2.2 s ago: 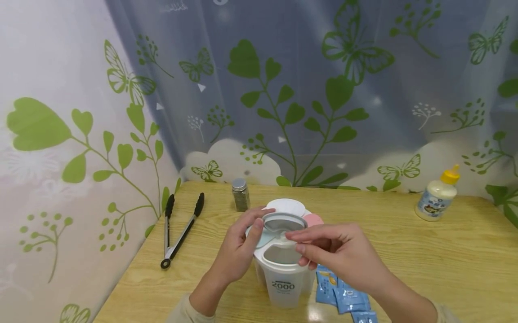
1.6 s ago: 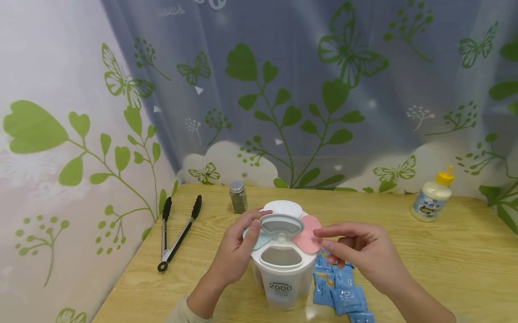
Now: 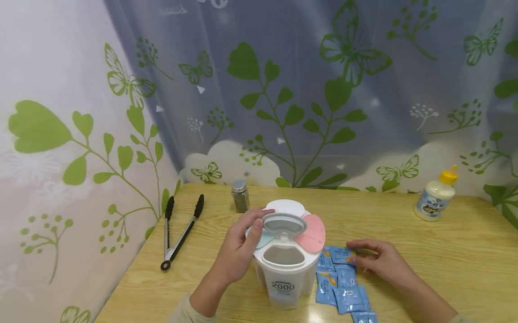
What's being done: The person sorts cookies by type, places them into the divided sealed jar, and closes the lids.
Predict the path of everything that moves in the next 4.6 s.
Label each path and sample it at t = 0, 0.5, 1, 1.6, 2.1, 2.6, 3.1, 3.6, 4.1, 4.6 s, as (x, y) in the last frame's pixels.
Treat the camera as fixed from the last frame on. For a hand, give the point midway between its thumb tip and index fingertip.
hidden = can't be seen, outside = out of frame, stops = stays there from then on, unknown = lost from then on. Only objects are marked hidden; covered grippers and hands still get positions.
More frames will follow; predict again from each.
blue cookie packet: (342, 256) (348, 253) (347, 256) (350, 254) (353, 245) (356, 240) (351, 239) (334, 242) (308, 246) (294, 245)
right hand: (344, 247) (341, 250) (343, 252) (347, 246) (350, 237) (353, 233) (351, 231) (338, 234) (319, 229) (309, 233)

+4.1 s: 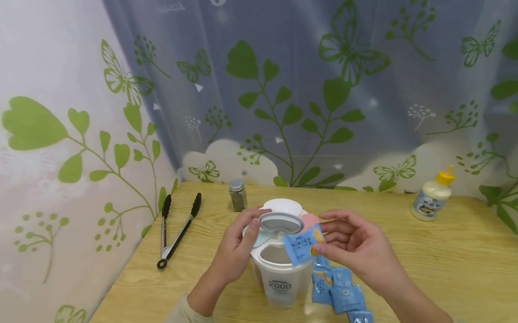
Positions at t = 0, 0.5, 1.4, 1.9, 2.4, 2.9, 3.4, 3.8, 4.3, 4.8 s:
blue cookie packet: (304, 245) (291, 245) hidden hidden hidden hidden hidden hidden hidden hidden
blue cookie packet: (360, 318) (360, 318) (360, 318) (360, 318) (360, 318) (360, 318) (354, 311) (349, 309) (350, 304) (352, 300)
right hand: (316, 229) (306, 233) (335, 246) (347, 271) (356, 295) (354, 300) (353, 305) (352, 304) (350, 292) (349, 277)

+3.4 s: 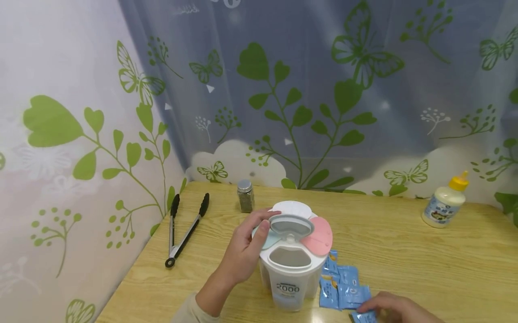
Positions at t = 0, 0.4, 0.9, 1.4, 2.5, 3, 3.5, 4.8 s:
blue cookie packet: (363, 317) (358, 314) (360, 310) (362, 306) (309, 246) (292, 250) (285, 261) (285, 261)
right hand: (362, 311) (361, 310) (359, 297) (359, 282) (315, 234) (305, 245) (311, 245) (354, 254)

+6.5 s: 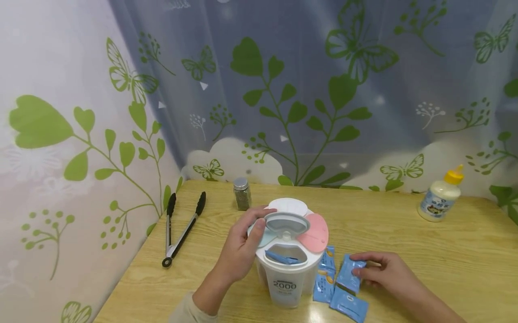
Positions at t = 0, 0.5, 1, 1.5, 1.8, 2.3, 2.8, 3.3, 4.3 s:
blue cookie packet: (350, 274) (351, 271) (352, 272) (329, 252) (309, 241) (289, 241) hidden hidden hidden
right hand: (346, 260) (348, 257) (354, 253) (332, 239) (313, 233) (295, 241) (297, 250) (330, 239) (344, 272)

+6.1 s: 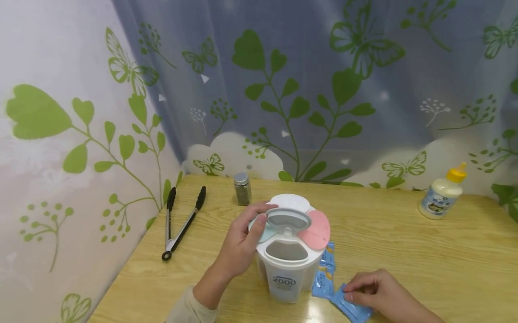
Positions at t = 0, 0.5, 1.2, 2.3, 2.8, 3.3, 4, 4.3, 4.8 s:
blue cookie packet: (351, 305) (355, 291) (363, 269) (297, 236) (290, 238) hidden hidden hidden hidden
right hand: (342, 287) (346, 271) (358, 250) (305, 228) (299, 231) (301, 240) (330, 233) (339, 225) (328, 227)

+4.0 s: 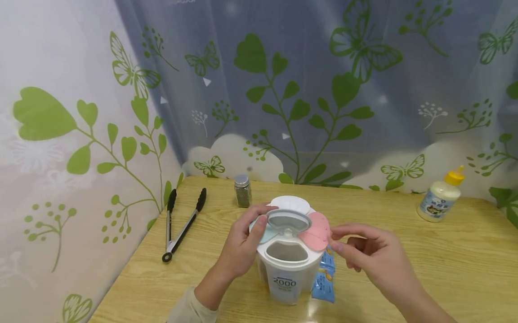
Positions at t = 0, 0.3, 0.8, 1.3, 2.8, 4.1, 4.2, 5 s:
blue cookie packet: (327, 262) (327, 262) (327, 262) (327, 256) (337, 245) (346, 236) (340, 237) (297, 233)
right hand: (330, 234) (338, 226) (328, 229) (324, 240) (335, 232) (347, 221) (342, 222) (307, 229)

